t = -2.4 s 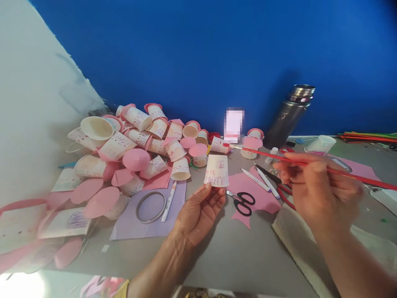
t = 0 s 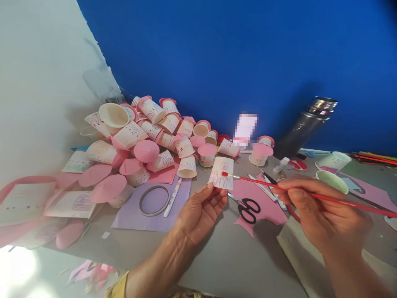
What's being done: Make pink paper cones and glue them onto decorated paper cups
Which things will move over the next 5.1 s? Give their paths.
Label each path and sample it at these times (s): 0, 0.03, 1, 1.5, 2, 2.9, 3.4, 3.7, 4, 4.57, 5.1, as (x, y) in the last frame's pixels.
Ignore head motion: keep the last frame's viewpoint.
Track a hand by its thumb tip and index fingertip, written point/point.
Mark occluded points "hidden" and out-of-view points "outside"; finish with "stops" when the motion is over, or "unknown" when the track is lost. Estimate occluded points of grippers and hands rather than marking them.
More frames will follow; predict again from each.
long red paintbrush: (310, 195) (310, 195) (311, 197) (313, 197) (313, 199) (313, 195) (315, 196) (316, 197) stops
right hand: (290, 190)/(281, 191) (289, 190)/(280, 192) (293, 194)/(286, 192) (294, 192)/(284, 190) (291, 193)/(282, 191) (296, 192)/(289, 189) (298, 192)/(289, 191) (296, 193)/(287, 191) (295, 192)/(285, 190) (303, 191)/(297, 188) (301, 192)/(295, 190)

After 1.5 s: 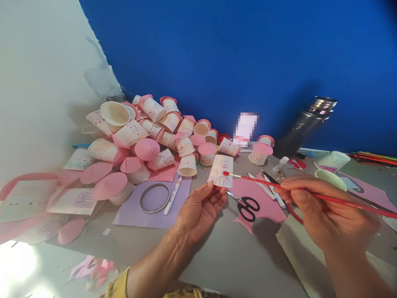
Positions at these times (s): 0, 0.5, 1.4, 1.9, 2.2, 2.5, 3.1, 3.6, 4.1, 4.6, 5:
long red paintbrush: (310, 194) (310, 195) (311, 192) (312, 192) (314, 193) (316, 194) (319, 192) (316, 193) (318, 194) (320, 195) (328, 188)
right hand: (292, 189)/(283, 187) (290, 190)/(280, 188) (294, 189)/(287, 186) (296, 189)/(287, 188) (294, 190)/(286, 187) (293, 189)/(284, 187) (301, 188)/(295, 185) (299, 189)/(293, 187) (297, 190)/(290, 189) (300, 191)/(293, 189) (322, 185)/(314, 180)

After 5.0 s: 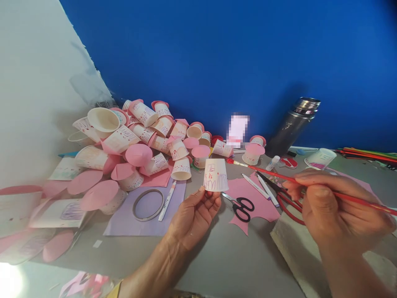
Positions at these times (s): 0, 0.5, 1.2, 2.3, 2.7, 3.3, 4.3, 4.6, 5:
decorated white paper cup: (215, 175) (217, 175) (227, 188) (232, 186) (213, 178) (226, 186) (227, 194) (229, 196) (213, 191)
long red paintbrush: (312, 186) (325, 192) (291, 191) (291, 191) (337, 181) (287, 197) (272, 201) (276, 203) (277, 192)
left hand: (204, 190)/(205, 189) (206, 190)/(209, 191) (212, 195)/(214, 195) (216, 197)/(218, 200) (202, 193)/(203, 191) (217, 210)/(213, 209) (215, 207)/(218, 221) (213, 207)/(216, 209) (200, 198)/(200, 204)
right hand: (307, 183)/(299, 179) (292, 174)/(278, 171) (259, 177)/(255, 168) (256, 178)/(256, 170) (320, 167)/(303, 174) (258, 182)/(250, 174) (248, 209)/(241, 178) (246, 205)/(241, 180) (254, 180)/(251, 161)

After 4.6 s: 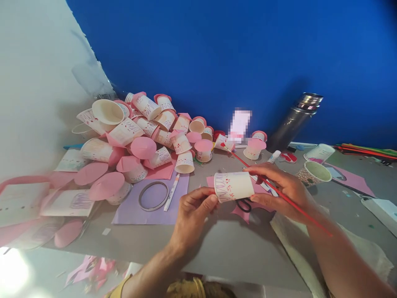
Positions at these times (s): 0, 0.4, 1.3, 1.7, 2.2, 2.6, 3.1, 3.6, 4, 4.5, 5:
decorated white paper cup: (234, 186) (218, 181) (216, 172) (216, 173) (215, 168) (216, 170) (218, 167) (225, 171) (226, 169) (225, 171) (240, 161)
long red paintbrush: (279, 191) (279, 183) (227, 112) (223, 110) (225, 104) stops
left hand: (218, 195)/(221, 198) (207, 187)/(205, 193) (209, 172)/(205, 183) (207, 171)/(203, 183) (206, 169)/(204, 177) (207, 171)/(204, 178) (211, 177)/(210, 183) (211, 184)/(216, 184) (203, 174)/(207, 175) (202, 169)/(205, 175) (210, 179)/(209, 184)
right hand: (250, 194)/(245, 171) (257, 171)/(255, 153) (222, 116)/(223, 119) (218, 115)/(221, 112) (228, 106)/(229, 113) (247, 165)/(251, 170) (235, 180)/(234, 163) (236, 181)/(235, 166) (237, 177)/(234, 165) (235, 179)/(235, 162) (246, 165)/(248, 154)

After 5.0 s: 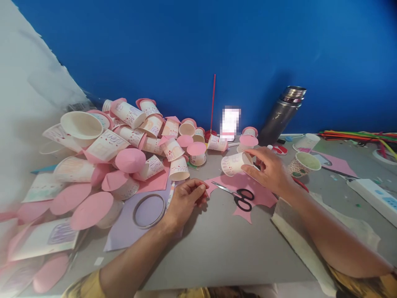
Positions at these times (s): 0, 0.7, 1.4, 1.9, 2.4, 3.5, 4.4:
decorated white paper cup: (236, 163) (224, 159) (220, 158) stops
black-handled scissors: (238, 196) (238, 196) (243, 195) (255, 191) (259, 192) (256, 192) (256, 192)
pink paper sheet with curved cutouts: (243, 190) (243, 190) (243, 190) (238, 209) (234, 215) (224, 208) (224, 208)
metal ring: (150, 210) (150, 210) (150, 210) (150, 210) (150, 210) (227, 226) (229, 212)
left hand: (208, 186)/(207, 191) (216, 205)/(219, 199) (214, 209)/(209, 219) (209, 229)/(207, 232) (223, 259)/(228, 236) (224, 244)/(228, 204) (218, 238)/(223, 235)
right hand: (242, 166)/(243, 154) (224, 158)/(227, 148) (251, 199)/(251, 196) (259, 196)/(264, 197) (262, 195)/(267, 197) (261, 197)/(265, 195) (258, 196)/(264, 195)

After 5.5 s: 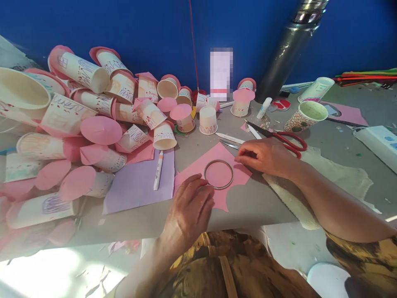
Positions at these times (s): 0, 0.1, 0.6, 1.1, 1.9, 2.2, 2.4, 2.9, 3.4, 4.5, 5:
white marker with purple end: (254, 132) (254, 132) (254, 132) (254, 132) (259, 124) (209, 135) (192, 153) (194, 170) (222, 142) (236, 205) (230, 212)
left hand: (210, 199)/(217, 190) (221, 204)/(225, 189) (224, 206)/(227, 188) (221, 201)/(225, 187) (228, 210)/(225, 188) (230, 214)/(224, 190) (231, 215)/(223, 192) (228, 211)/(224, 191) (229, 209)/(224, 189) (205, 201)/(214, 165) (209, 194)/(215, 160)
right hand: (237, 157)/(241, 159) (244, 146)/(248, 150) (254, 139)/(255, 140) (284, 111)/(281, 117) (262, 133)/(250, 119) (203, 140)/(205, 145) (184, 162)/(192, 163) (187, 173)/(195, 174) (214, 145)/(220, 150) (225, 201)/(223, 204) (220, 209)/(218, 209)

